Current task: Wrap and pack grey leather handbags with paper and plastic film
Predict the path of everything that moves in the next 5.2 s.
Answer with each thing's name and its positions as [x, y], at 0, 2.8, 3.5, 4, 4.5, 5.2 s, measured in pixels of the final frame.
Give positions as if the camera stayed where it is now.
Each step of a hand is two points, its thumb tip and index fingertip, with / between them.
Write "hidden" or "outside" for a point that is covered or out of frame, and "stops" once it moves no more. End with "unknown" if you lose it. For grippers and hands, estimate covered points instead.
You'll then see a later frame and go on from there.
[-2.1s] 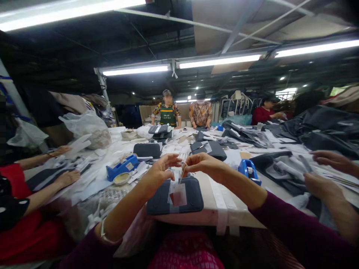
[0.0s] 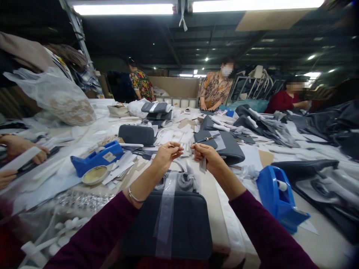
brown hang tag with string: [203, 162] [180, 162] [175, 160] [175, 162] [175, 166] [183, 155]
left hand: [180, 148]/[178, 146] [171, 162]/[172, 158] [166, 164]/[165, 160] [169, 162]/[167, 157] [169, 168]/[169, 166] [181, 164]/[182, 164]
right hand: [194, 145]/[191, 149] [179, 158]/[176, 152] [179, 157]/[180, 159] [179, 159]/[177, 160] [181, 163]/[178, 164] [182, 159]/[180, 160]

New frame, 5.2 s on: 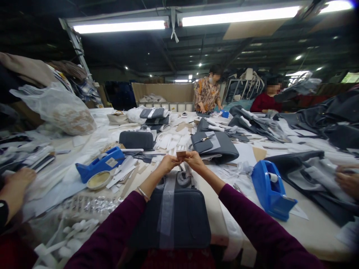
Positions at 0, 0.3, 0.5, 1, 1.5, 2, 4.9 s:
grey handbag with taped band: [171, 213] [171, 213] [171, 213] [172, 215] [169, 204] [173, 204] [172, 186]
brown hang tag with string: [181, 155] [183, 146] hidden hidden hidden hidden hidden
left hand: [180, 164]/[181, 164] [177, 163]/[178, 162] [157, 163]/[158, 159] [143, 216]/[142, 201] [148, 202]/[145, 193] [165, 188]/[164, 173] [200, 189]/[195, 188]
right hand: [180, 159]/[178, 160] [180, 150]/[181, 151] [189, 157]/[189, 156] [205, 218]/[206, 204] [201, 201]/[201, 191] [204, 221]/[207, 202] [184, 145]/[182, 143]

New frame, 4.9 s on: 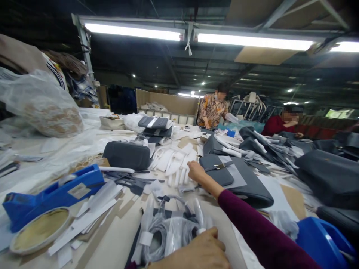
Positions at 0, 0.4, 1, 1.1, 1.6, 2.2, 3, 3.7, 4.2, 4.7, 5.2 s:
grey handbag with taped band: [171, 247] [174, 238] [178, 251] [179, 254] outside outside outside outside outside outside outside
white foam strip: hidden hidden [229, 194] [247, 231] outside outside outside outside outside hidden hidden
left hand: outside/[214, 268] [231, 264]/[218, 265] unknown
right hand: [193, 172]/[189, 168] [187, 162]/[185, 162] [233, 206]/[233, 204] [241, 244]/[249, 238] outside [214, 244]/[213, 241] outside outside outside outside outside/[223, 245]

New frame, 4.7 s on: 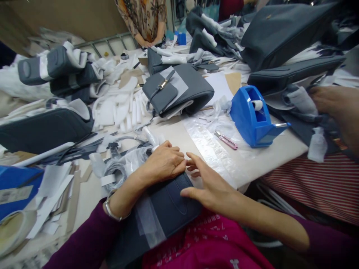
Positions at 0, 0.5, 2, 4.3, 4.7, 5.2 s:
grey handbag with taped band: [154, 211] [149, 216] [137, 231] [149, 160] [154, 206] [153, 218]
white foam strip: hidden hidden hidden hidden outside [102, 256]
left hand: [187, 164]/[179, 170] [166, 162]/[162, 146] [128, 248]/[125, 230] [58, 127]/[61, 124] outside [100, 237]/[86, 229]
right hand: [183, 187]/[185, 155] [162, 183]/[170, 149] [96, 213]/[121, 203] [120, 209]/[130, 195] [109, 217]/[131, 200] [110, 215]/[133, 201]

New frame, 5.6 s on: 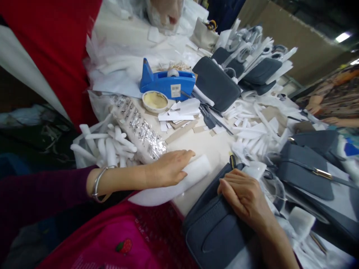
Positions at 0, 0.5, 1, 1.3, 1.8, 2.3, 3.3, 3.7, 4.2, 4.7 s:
grey handbag with taped band: [227, 228] [230, 232] [235, 248] [235, 250] [235, 246] [237, 249] [238, 258] [236, 256] [230, 244] [240, 254]
white foam strip: [173, 183] [187, 190] [188, 198] [194, 199] [205, 193] [210, 191] hidden hidden hidden hidden
left hand: [184, 173]/[196, 159] [207, 176]/[221, 159] [210, 181]/[224, 176] [176, 197]/[201, 207] [197, 194]/[198, 197] [210, 193]/[211, 189] [220, 220]/[212, 194] [216, 217]/[208, 204] [230, 213]/[224, 179] [232, 210]/[219, 177]
right hand: [222, 182]/[224, 200] [227, 184]/[228, 202] [218, 179]/[218, 192] [214, 177]/[220, 193] [220, 176]/[214, 185] [218, 183]/[225, 195] [212, 185]/[226, 200] [210, 183]/[221, 195] [272, 170]/[256, 166] outside

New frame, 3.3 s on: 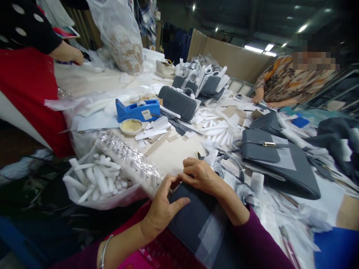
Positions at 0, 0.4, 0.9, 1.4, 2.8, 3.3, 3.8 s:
grey handbag with taped band: [205, 220] [202, 207] [207, 224] outside hidden [248, 19] [219, 63]
left hand: [189, 199]/[183, 182] [187, 197]/[181, 191] [198, 192]/[193, 170] [198, 189]/[191, 170] [219, 94]/[212, 77] [221, 38]/[210, 44] [211, 62]/[210, 57]
right hand: [180, 175]/[192, 183] [180, 174]/[190, 181] [202, 149]/[197, 150] [281, 251]/[266, 228] unknown

